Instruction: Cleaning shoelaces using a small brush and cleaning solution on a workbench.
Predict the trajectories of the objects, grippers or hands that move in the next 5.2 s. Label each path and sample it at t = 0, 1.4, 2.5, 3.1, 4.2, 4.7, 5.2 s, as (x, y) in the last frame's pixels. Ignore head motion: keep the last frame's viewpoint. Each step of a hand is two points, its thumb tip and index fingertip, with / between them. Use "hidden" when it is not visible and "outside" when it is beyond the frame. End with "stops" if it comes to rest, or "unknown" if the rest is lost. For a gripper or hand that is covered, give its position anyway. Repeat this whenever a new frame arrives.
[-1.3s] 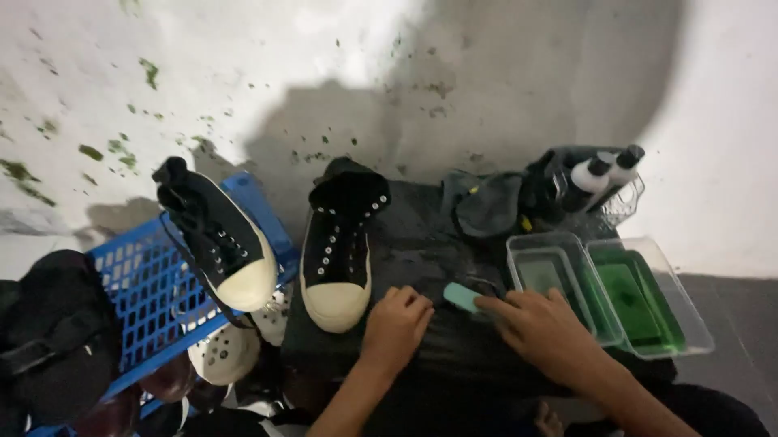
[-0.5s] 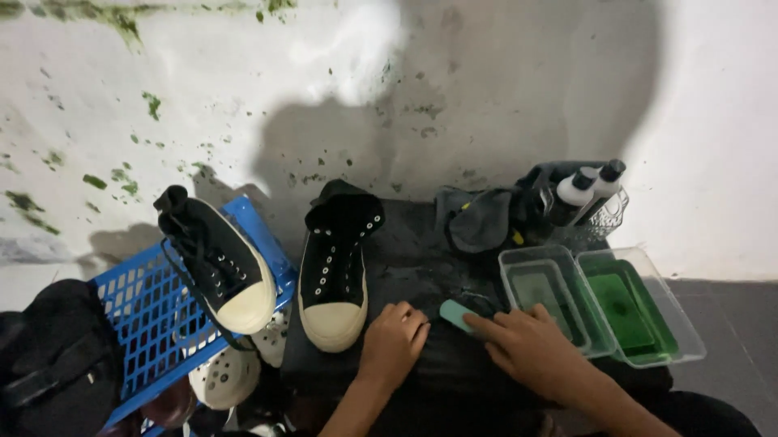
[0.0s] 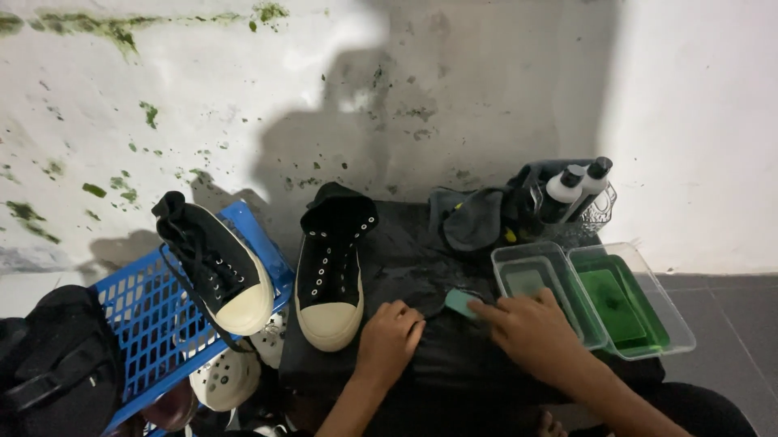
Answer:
black shoelace: (445, 306) (431, 315) stops
right hand: (493, 326)/(470, 303) (509, 319)/(469, 303) (499, 325)/(469, 308) (498, 322)/(470, 307) (491, 321)/(469, 311) (501, 322)/(470, 304) (494, 321)/(479, 313)

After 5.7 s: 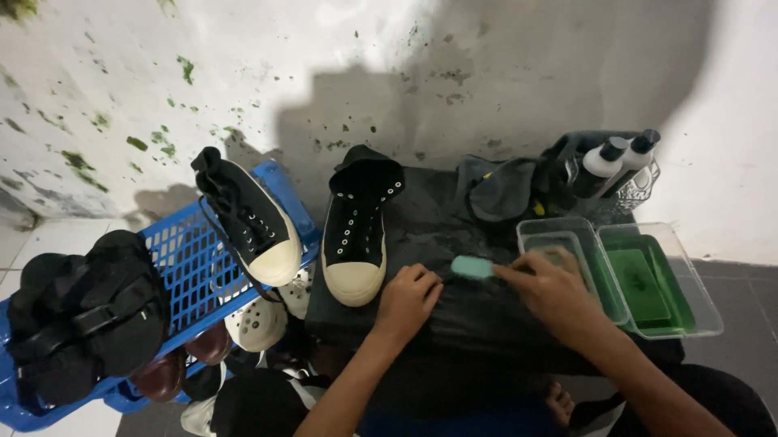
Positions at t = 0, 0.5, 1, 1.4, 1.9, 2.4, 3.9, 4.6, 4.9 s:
small teal brush: (484, 269) (482, 274) (491, 266) (490, 267) (511, 250) (567, 252) (479, 277) (493, 265) (491, 266)
black shoelace: (453, 276) (452, 276) (456, 271) (457, 271) (467, 264) (467, 265) (464, 264) (457, 270) (456, 272)
right hand: (516, 284)/(496, 270) (513, 295)/(496, 279) (524, 283)/(512, 277) (522, 281)/(518, 290) (549, 274)/(535, 267) (593, 271)/(580, 258) (500, 290)/(492, 289) (510, 279)/(508, 280) (514, 281)/(510, 282)

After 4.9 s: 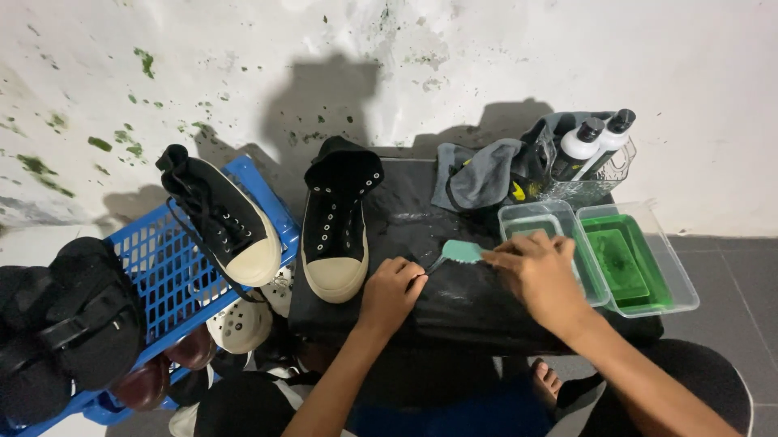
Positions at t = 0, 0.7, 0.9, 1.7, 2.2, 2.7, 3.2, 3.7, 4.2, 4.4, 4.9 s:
small teal brush: (473, 254) (464, 260) (464, 259) (460, 259) (467, 258) (465, 256) (459, 264) (459, 268) (462, 265) (466, 261) (460, 270)
black shoelace: (439, 261) (435, 264) (434, 263) (432, 263) (438, 262) (437, 262) (453, 248) (453, 249) (452, 248) (437, 263) (452, 249)
right hand: (497, 267)/(493, 269) (482, 277)/(476, 272) (485, 269)/(488, 273) (477, 268)/(472, 269) (485, 273)/(488, 274) (482, 271)/(483, 270) (475, 278)/(467, 271) (473, 276)/(469, 277) (477, 274)/(477, 279) (478, 271)/(478, 271) (473, 279)/(468, 275)

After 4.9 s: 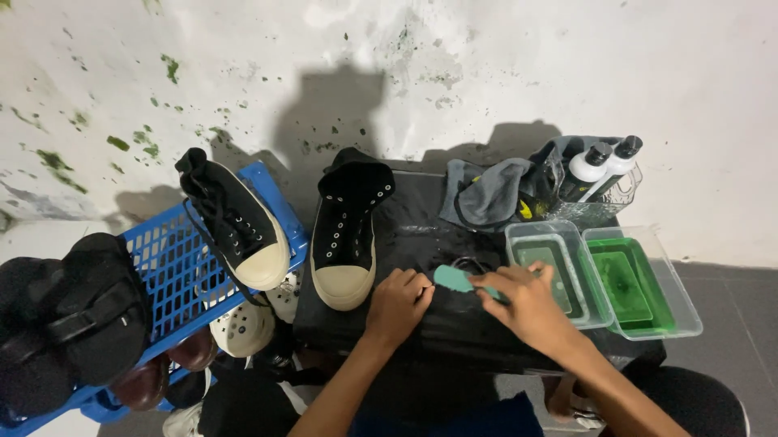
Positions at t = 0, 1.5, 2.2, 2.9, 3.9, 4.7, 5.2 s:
small teal brush: (466, 283) (463, 287) (482, 270) (471, 283) (473, 279) (481, 270) (476, 274)
black shoelace: (458, 262) (457, 264) (449, 271) (456, 264) (456, 262) (448, 271) (444, 273)
right hand: (478, 293)/(473, 289) (481, 295)/(469, 290) (493, 281)/(490, 276) (486, 290)/(480, 287) (488, 295)/(483, 287) (490, 283)/(491, 278) (487, 285)/(488, 281)

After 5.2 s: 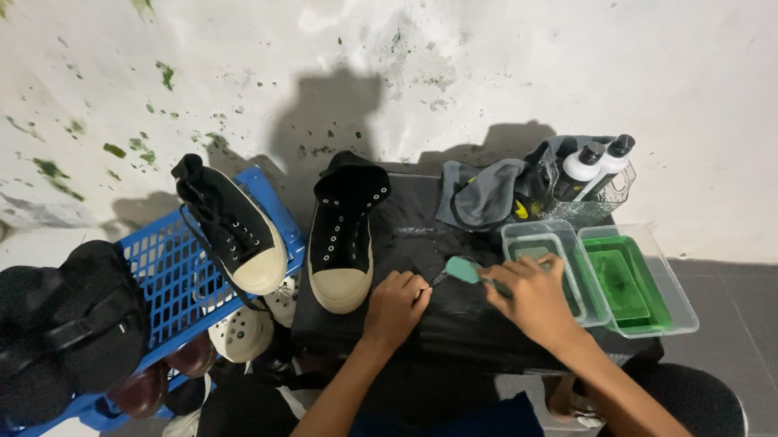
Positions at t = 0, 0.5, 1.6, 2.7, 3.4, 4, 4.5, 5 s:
small teal brush: (474, 274) (476, 272) (462, 284) (477, 271) (478, 271) (479, 266) (473, 270) (460, 278)
black shoelace: (442, 274) (443, 275) (456, 262) (443, 274) (446, 274) (446, 270) (442, 275) (455, 261)
right hand: (485, 286)/(486, 282) (489, 284)/(485, 278) (477, 293)/(467, 287) (495, 278)/(486, 273) (487, 280)/(487, 276) (489, 274)/(495, 277) (485, 280)/(485, 277) (482, 287)/(466, 280)

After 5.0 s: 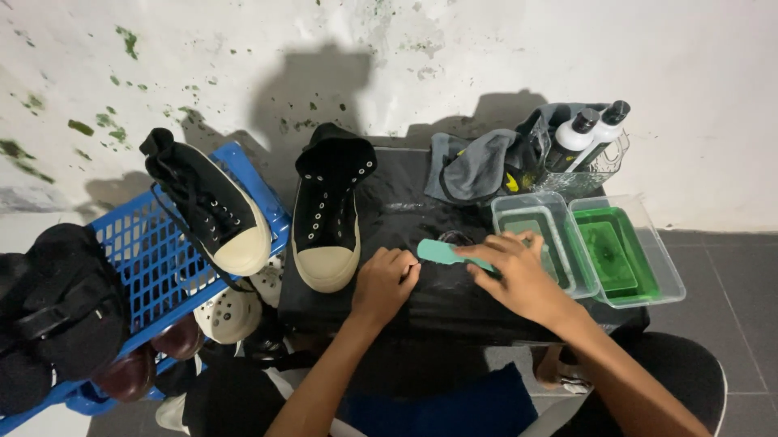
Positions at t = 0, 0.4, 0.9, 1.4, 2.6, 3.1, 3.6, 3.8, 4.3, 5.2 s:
small teal brush: (449, 255) (452, 255) (466, 240) (461, 242) (466, 242) (467, 244) (472, 240) (453, 256) stops
black shoelace: (444, 237) (444, 238) (433, 247) (432, 249) (433, 245) (435, 245) (438, 241) (447, 230) stops
right hand: (471, 264)/(455, 257) (467, 266)/(463, 260) (480, 251)/(482, 250) (474, 259)/(474, 254) (475, 257)/(476, 251) (477, 258)/(474, 251) (481, 253)/(484, 247) (468, 265)/(460, 263) (467, 268)/(460, 261) (472, 275)/(460, 264)

